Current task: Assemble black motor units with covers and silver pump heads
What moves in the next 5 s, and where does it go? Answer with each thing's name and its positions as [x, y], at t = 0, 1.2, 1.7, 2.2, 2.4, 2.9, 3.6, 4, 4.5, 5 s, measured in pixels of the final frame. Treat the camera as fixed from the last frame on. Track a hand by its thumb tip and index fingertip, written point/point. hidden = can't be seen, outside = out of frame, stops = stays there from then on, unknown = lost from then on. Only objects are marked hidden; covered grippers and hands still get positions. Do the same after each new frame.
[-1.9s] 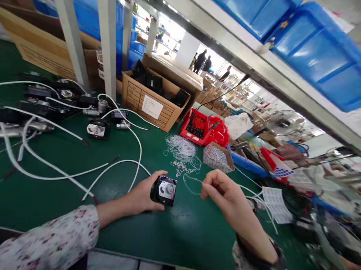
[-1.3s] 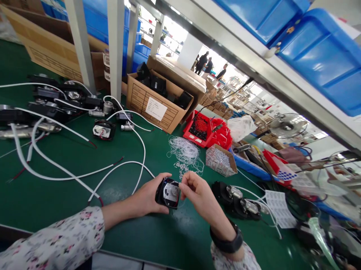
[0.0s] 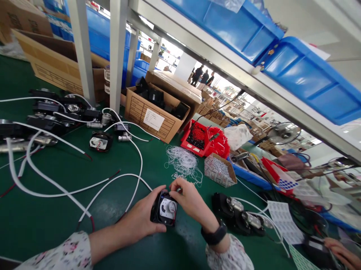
black motor unit with silver pump head and white cable: [165, 209] [165, 211] [165, 212] [166, 210] [166, 199] [165, 199] [166, 192] stops
thin clear sealing ring: [170, 205] [168, 210] [168, 211] [168, 209] [167, 198] [166, 198] [166, 190] stops
left hand: [161, 228]/[165, 187] [160, 231]/[164, 191] [157, 231]/[166, 191] [159, 226]/[166, 199] [158, 213]/[165, 189] [168, 181]/[164, 185] [158, 192]/[165, 173] [157, 197]/[163, 172] unknown
right hand: [174, 193]/[173, 192] [168, 192]/[166, 195] [166, 191]/[170, 193] [177, 200]/[172, 198] [181, 189]/[171, 193] [174, 185]/[170, 193] [175, 195]/[176, 181] [175, 198]/[176, 180] [176, 207]/[173, 179] [167, 217]/[174, 181]

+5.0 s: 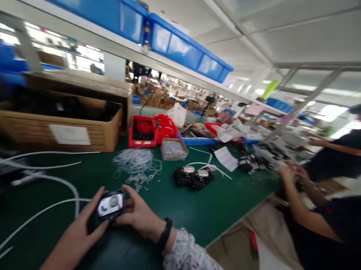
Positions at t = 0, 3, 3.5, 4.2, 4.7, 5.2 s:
black motor unit with silver pump head and white cable: [111, 206] hidden hidden [109, 210] [106, 210] [102, 217]
black square plastic cover: hidden [88, 162] [75, 160] [174, 214] [166, 215] [102, 212]
black square plastic cover: hidden [106, 159] [96, 156] [108, 164] stops
black square plastic cover: hidden [95, 177] [92, 185] stops
right hand: [112, 232]/[121, 188] [92, 165]/[89, 169] [74, 162]/[77, 166] [174, 211]/[178, 200] [168, 228]/[161, 201] [99, 229]/[108, 187]

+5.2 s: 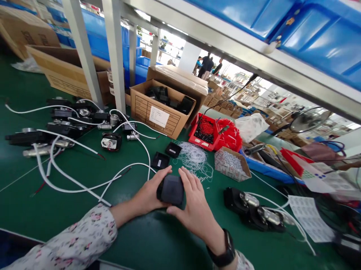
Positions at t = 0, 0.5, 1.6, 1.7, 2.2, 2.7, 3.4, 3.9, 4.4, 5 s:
black motor unit with silver pump head and white cable: [169, 192] [171, 195] [176, 219] [185, 215] stops
black square plastic cover: [172, 190] [173, 189] [175, 230] [184, 225] [183, 229] stops
left hand: [169, 204]/[171, 169] [177, 180]/[178, 172] [173, 235]/[180, 205] [175, 240]/[184, 203] [185, 172]/[185, 170] [181, 180]/[181, 182] [174, 188]/[173, 189] [176, 193]/[175, 191] [178, 198]/[178, 203] [182, 182]/[180, 181]
right hand: [170, 203]/[180, 172] [173, 198]/[174, 189] [198, 209]/[197, 199] [201, 197]/[202, 192] [201, 198]/[202, 197] [201, 207]/[201, 208] [200, 210]/[195, 211] [190, 186]/[193, 185] [206, 197]/[206, 201] [201, 239]/[197, 241]

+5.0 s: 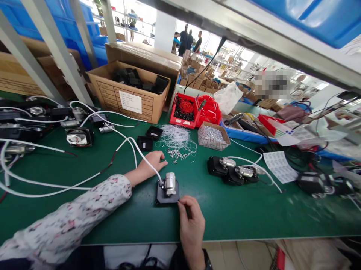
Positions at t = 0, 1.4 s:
left hand: [165, 162]/[163, 161] [157, 206]/[157, 190]
right hand: [184, 204]/[180, 206] [181, 218]/[185, 199]

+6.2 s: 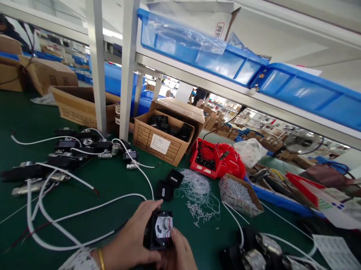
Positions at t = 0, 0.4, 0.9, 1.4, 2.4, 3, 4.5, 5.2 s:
black motor unit with silver pump head and white cable: [161, 229] [160, 230] [159, 228] [158, 225] [148, 239] [137, 234] [144, 238] [146, 241]
thin clear sealing ring: hidden hidden hidden [192, 171] [182, 267] [143, 250] [146, 237] [148, 238]
left hand: [153, 259]/[162, 205] [155, 256]/[161, 211] [150, 251]/[159, 210] [154, 248]/[159, 210] [144, 266]/[150, 217] [143, 263]/[148, 212] [141, 267]/[140, 217] [140, 268]/[146, 220]
right hand: [173, 228]/[162, 231] [198, 192]/[197, 195] [178, 195]/[177, 194] [200, 160]/[201, 164] [188, 242]/[188, 248] [146, 235]/[147, 240] [144, 215]/[142, 221] [156, 217]/[155, 225]

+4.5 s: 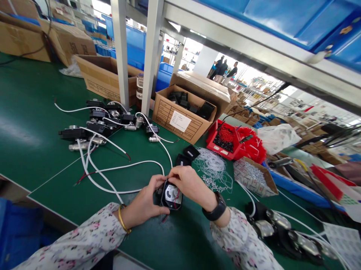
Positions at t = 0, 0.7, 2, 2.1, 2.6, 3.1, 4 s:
left hand: [170, 213]/[167, 180] [169, 213]/[172, 183] [176, 179]/[171, 185] [176, 179]/[171, 184] [175, 182]/[171, 186] [174, 184]/[172, 185] [165, 201]/[167, 173]
right hand: [170, 179]/[169, 183] [180, 182]/[179, 188] [181, 185]/[177, 185] [181, 189]/[176, 183] [182, 202]/[177, 184] [184, 188]/[180, 186] [182, 204]/[182, 181]

